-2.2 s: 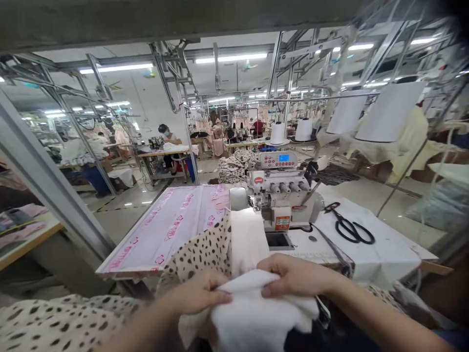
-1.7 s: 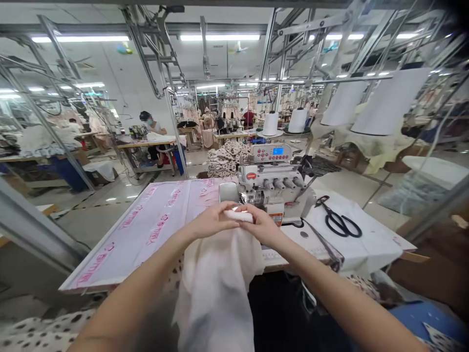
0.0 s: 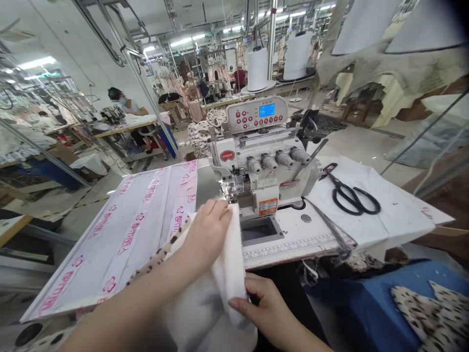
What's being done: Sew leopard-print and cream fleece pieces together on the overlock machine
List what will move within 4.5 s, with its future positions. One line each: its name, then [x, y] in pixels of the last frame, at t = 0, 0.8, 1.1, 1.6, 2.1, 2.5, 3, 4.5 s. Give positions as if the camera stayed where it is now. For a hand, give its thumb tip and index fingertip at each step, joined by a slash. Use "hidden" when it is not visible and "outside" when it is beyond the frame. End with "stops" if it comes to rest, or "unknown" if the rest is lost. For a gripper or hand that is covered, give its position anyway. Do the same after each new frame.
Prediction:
cream fleece and leopard-print garment piece: [214, 284] [217, 276] [220, 272] [224, 269] [217, 265] [212, 257] [209, 258] [180, 259]
left hand: [228, 218]/[232, 214] [233, 217]/[237, 202] [217, 207]/[218, 209] [217, 206]/[218, 211] [211, 185]/[211, 189] [206, 172]/[210, 170] unknown
right hand: [230, 301]/[240, 311] [244, 277]/[254, 290] [245, 285]/[269, 294] [256, 292]/[279, 309] [244, 251]/[261, 264] [239, 228]/[253, 241] [236, 277]/[231, 280] [226, 324]/[235, 302]

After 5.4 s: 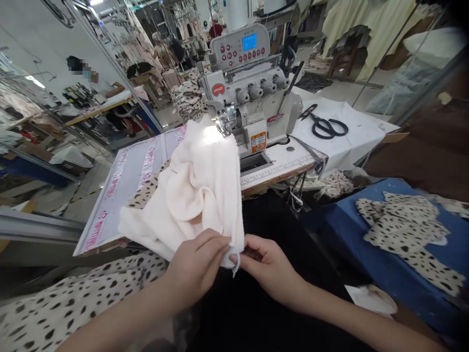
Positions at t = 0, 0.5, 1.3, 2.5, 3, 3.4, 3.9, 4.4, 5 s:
cream fleece and leopard-print garment piece: [194, 191] [201, 189] [199, 190] hidden [195, 186] [198, 178] [211, 177] [217, 174] [204, 171]
left hand: [222, 249]/[233, 244] [229, 253]/[240, 246] [234, 251]/[240, 249] unknown
right hand: [232, 257]/[234, 260] [236, 250]/[239, 251] [257, 247]/[241, 242] unknown

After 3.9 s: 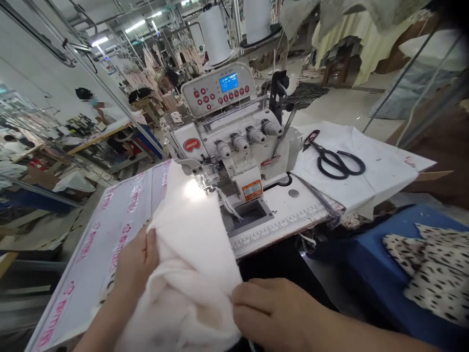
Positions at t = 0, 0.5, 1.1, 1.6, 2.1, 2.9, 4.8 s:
cream fleece and leopard-print garment piece: [189, 262] [196, 260] [181, 252] [171, 248] [162, 223] [152, 225] [160, 223]
left hand: [151, 232]/[156, 235] [167, 237]/[168, 247] [154, 206]/[155, 208] [150, 178]/[149, 181] [194, 243]/[192, 213] unknown
right hand: [242, 324]/[247, 334] [262, 309]/[257, 323] [249, 254]/[235, 269] [224, 218]/[217, 227] [216, 244]/[222, 239] [185, 245]/[178, 243] [183, 252]/[180, 258]

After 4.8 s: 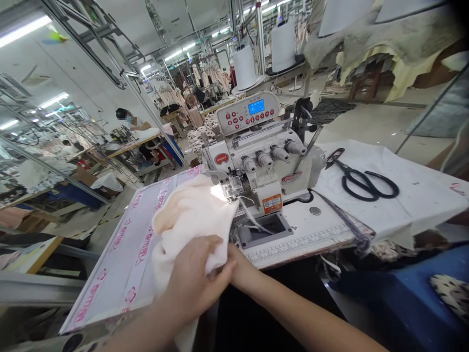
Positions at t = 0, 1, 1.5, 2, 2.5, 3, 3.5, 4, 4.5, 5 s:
cream fleece and leopard-print garment piece: [191, 223] [199, 224] [209, 229] [196, 227] [204, 235] [201, 225] [201, 228] [208, 250] [206, 259] [208, 260]
left hand: [219, 257]/[221, 245] [231, 244]/[245, 231] [201, 241]/[211, 232] [210, 262]/[213, 248] [234, 283]/[246, 264] [236, 259]/[245, 245] [233, 256]/[234, 257] [217, 344]/[226, 324] outside outside
right hand: [207, 252]/[203, 258] [243, 243]/[238, 251] [235, 263]/[228, 251] unknown

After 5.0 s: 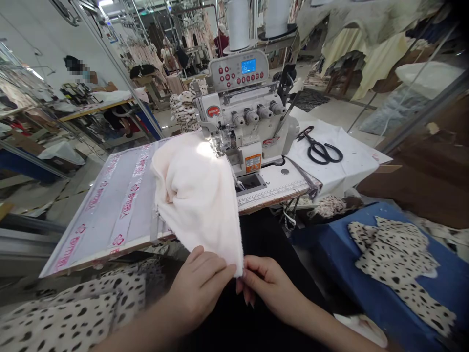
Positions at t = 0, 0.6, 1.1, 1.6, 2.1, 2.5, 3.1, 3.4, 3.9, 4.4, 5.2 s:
cream fleece and leopard-print garment piece: [198, 196] [197, 197] [194, 182] [198, 188] [194, 169] [186, 160] [168, 148] [171, 152] stops
left hand: [221, 274]/[235, 269] [224, 276]/[238, 270] [212, 224]/[216, 211] [181, 206]/[198, 194] [184, 178]/[199, 168] [182, 162]/[195, 157] [203, 169]/[211, 146] [215, 169]/[219, 167] [214, 168]/[217, 166] stops
right hand: [237, 271]/[239, 289] [250, 267]/[246, 285] [252, 260]/[241, 267] [250, 240]/[246, 247] [245, 204]/[239, 210] [237, 180]/[231, 184] [229, 166]/[223, 166] [230, 168]/[223, 165] [230, 169]/[222, 165] [230, 171]/[222, 171] [230, 168]/[222, 172]

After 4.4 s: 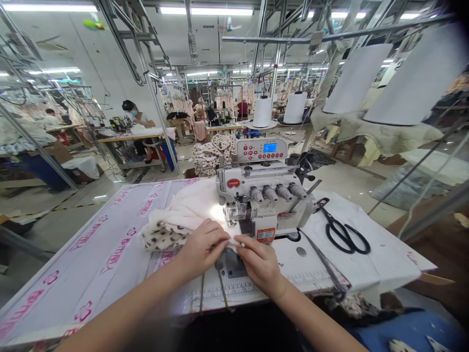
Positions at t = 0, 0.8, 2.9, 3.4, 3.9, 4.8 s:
cream fleece and leopard-print garment piece: [187, 215] [186, 214] [85, 322] [110, 294] [79, 329] [103, 326]
right hand: [244, 251]/[234, 251] [244, 247]/[234, 251] [173, 307]/[167, 288] [92, 329]/[76, 305] [124, 324]/[117, 307] [154, 282]/[148, 280]

